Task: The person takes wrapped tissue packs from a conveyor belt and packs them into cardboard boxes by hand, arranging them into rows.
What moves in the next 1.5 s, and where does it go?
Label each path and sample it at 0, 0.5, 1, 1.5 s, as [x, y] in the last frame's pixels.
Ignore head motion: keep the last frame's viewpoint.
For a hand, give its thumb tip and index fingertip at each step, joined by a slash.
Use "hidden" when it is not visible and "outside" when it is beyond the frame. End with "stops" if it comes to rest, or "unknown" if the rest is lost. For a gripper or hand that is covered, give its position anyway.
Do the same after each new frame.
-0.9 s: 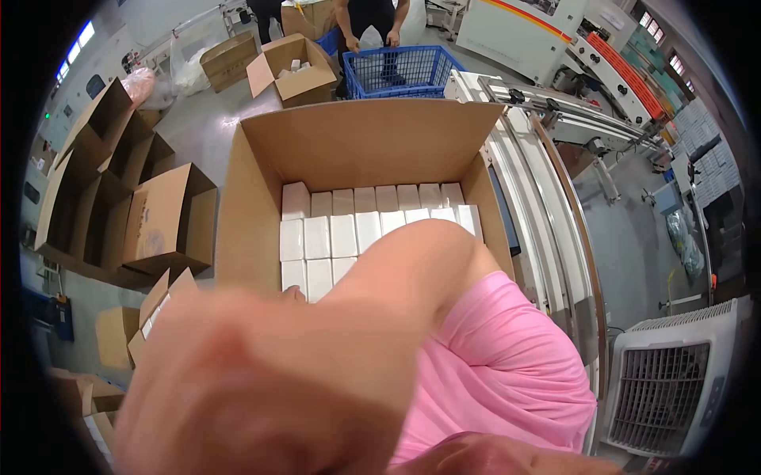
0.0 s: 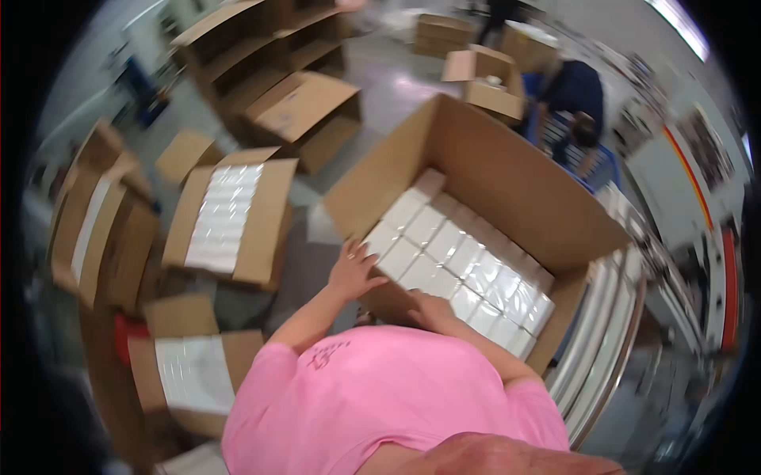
left hand: [385, 280]/[375, 255] [375, 297]/[368, 268] [286, 394]/[283, 389] [251, 453]/[249, 451]
right hand: [409, 314]/[412, 295] [410, 310]/[411, 293] [401, 311]/[411, 293] [299, 334]/[296, 320]

